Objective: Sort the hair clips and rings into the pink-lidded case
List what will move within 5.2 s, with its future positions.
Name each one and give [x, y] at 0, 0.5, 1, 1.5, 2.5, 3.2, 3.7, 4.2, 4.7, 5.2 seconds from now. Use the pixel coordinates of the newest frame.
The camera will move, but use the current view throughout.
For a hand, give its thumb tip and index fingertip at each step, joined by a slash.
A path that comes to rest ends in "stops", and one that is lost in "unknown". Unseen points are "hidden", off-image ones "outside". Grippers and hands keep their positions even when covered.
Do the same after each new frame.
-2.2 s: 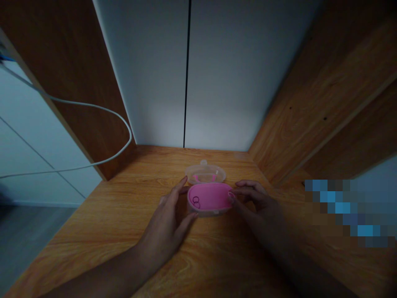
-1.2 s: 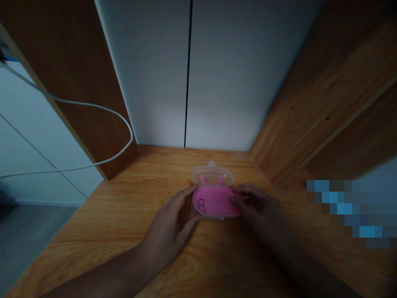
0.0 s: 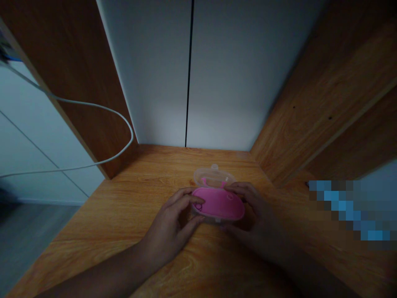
clear oval case with pink tray: [217, 199] [219, 188] stops
small black elastic ring: [198, 205] [205, 194] stops
left hand: [200, 216]/[205, 205] [194, 217]/[192, 186] [178, 214]/[187, 199] [183, 219]/[195, 208] [186, 212]/[191, 208] [187, 208]/[194, 204] [183, 217]/[189, 212] [181, 211]/[186, 213] [185, 208]/[188, 203] [192, 213]/[197, 209]
right hand: [222, 222]/[225, 190] [228, 203]/[233, 182] [230, 204]/[233, 182] [231, 203]/[234, 183] [232, 202]/[235, 183] [233, 201]/[235, 183] stops

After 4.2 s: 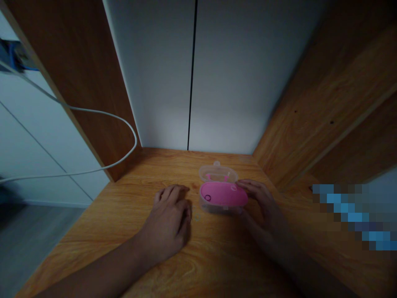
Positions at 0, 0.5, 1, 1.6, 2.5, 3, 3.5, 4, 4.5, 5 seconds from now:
small green elastic ring: hidden hidden hidden hidden hidden [199, 214] [206, 225] [225, 246] [236, 218] [244, 197]
small green elastic ring: hidden hidden hidden hidden hidden hidden hidden [186, 213] [195, 212] [204, 212]
left hand: [184, 215]/[189, 217] [188, 212]/[190, 207] [195, 217]/[200, 213] [198, 219]/[196, 215] [201, 219]/[201, 223] [194, 211]/[196, 214] [199, 222]/[202, 229] [216, 251]/[218, 257] [199, 216]/[206, 213] [198, 216]/[205, 217]
right hand: [238, 204]/[237, 187] [238, 204]/[237, 188] [238, 204]/[237, 188] [238, 203]/[237, 187] [238, 204]/[237, 188] [235, 208]/[234, 189] [233, 217]/[230, 201] [228, 247]/[227, 250] [243, 196]/[243, 202] [246, 199]/[246, 199]

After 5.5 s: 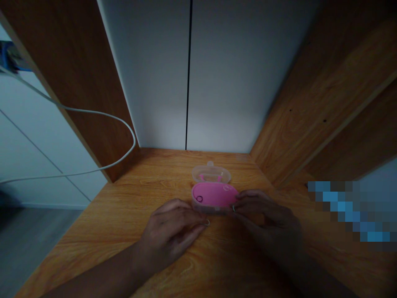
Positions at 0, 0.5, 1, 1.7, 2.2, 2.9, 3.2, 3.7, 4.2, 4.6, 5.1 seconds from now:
small green elastic ring: [234, 209] [231, 209] [235, 218] [234, 209] [235, 212] [232, 225] [228, 220] [231, 230] [217, 238] [215, 242] [216, 243]
small green elastic ring: [207, 222] [204, 222] [203, 230] [205, 221] [206, 229] [204, 234] [206, 225] [209, 231] [212, 240] [213, 243] [214, 244]
left hand: [201, 228]/[207, 223] [198, 225]/[212, 209] [203, 232]/[211, 223] [201, 231]/[214, 224] [205, 236]/[209, 230] [207, 237]/[208, 233] [202, 228]/[212, 223] [206, 234]/[213, 230] [211, 243]/[214, 237] [210, 244]/[214, 239] [213, 250]/[219, 246]
right hand: [235, 212]/[236, 212] [232, 211]/[231, 206] [231, 222]/[236, 218] [236, 211]/[234, 207] [235, 214]/[234, 210] [230, 226]/[229, 224] [234, 221]/[224, 217] [234, 225]/[224, 224] [230, 239]/[220, 239] [224, 239]/[218, 241] [220, 243]/[217, 243]

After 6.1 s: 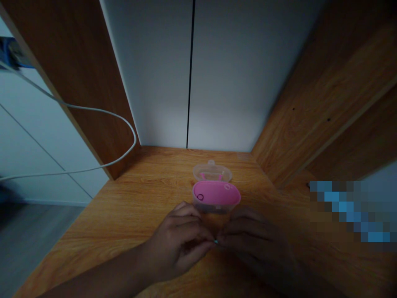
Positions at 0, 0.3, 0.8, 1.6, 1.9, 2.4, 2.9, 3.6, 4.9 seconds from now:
small green elastic ring: [216, 242] [217, 244] [218, 240] [232, 210] [235, 196] stops
small green elastic ring: [216, 242] [217, 244] [218, 240] [232, 210] [235, 196] stops
left hand: [212, 243]/[213, 247] [218, 247]/[217, 251] [218, 244]/[222, 249] [201, 221]/[212, 205] [199, 214]/[195, 179] [199, 217]/[204, 187] [198, 225]/[198, 188] [183, 212]/[184, 209] [204, 246]/[217, 248]
right hand: [228, 244]/[219, 244] [223, 249]/[215, 242] [223, 246]/[220, 241] [234, 213]/[234, 210] [234, 196]/[235, 197] [233, 196]/[235, 197] [244, 192]/[236, 194] [246, 192]/[239, 193] [231, 241]/[219, 244]

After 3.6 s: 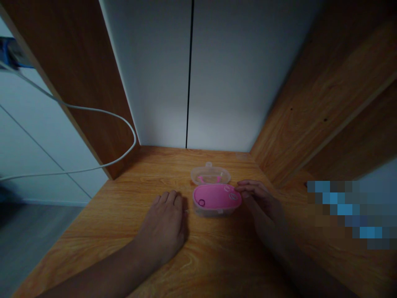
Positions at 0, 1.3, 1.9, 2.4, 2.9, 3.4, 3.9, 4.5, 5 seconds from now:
left hand: [182, 211]/[183, 209] [203, 245]/[215, 247] [209, 251]/[222, 253] [214, 249]/[224, 250] [209, 251]/[218, 249] [212, 249]/[216, 248] [205, 239]/[213, 240] [209, 240]/[213, 233] [209, 241]/[216, 233]
right hand: [244, 191]/[237, 192] [229, 239]/[218, 242] [224, 242]/[212, 241] [224, 243]/[213, 240] [223, 246]/[218, 244] [226, 243]/[220, 240] [225, 240]/[217, 237] [221, 243]/[223, 240] [220, 242]/[215, 236]

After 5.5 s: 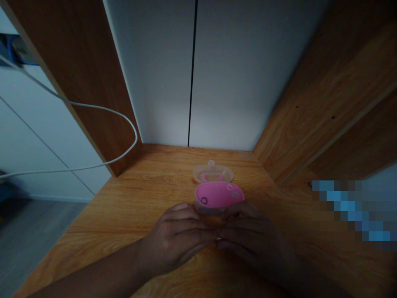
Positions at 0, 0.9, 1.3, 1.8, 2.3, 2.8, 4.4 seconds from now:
clear oval case with pink tray: [218, 191] [218, 191] [218, 191] [218, 191] [218, 191] [217, 192] [219, 201]
small yellow elastic ring: [218, 238] [217, 238] [216, 240] [216, 241] [215, 241] [229, 196] [219, 200]
small yellow elastic ring: [219, 238] [217, 238] [217, 240] [217, 241] [215, 241] [229, 196] [219, 200]
left hand: [213, 242]/[220, 240] [213, 243]/[219, 238] [214, 247]/[220, 242] [213, 246]/[218, 241] [214, 247]/[217, 239] [204, 216]/[203, 191] [206, 226]/[207, 196]
right hand: [222, 240]/[214, 239] [225, 240]/[214, 240] [221, 242]/[217, 246] [224, 240]/[217, 241] [226, 242]/[219, 242] [237, 200]/[234, 197] [236, 200]/[238, 182]

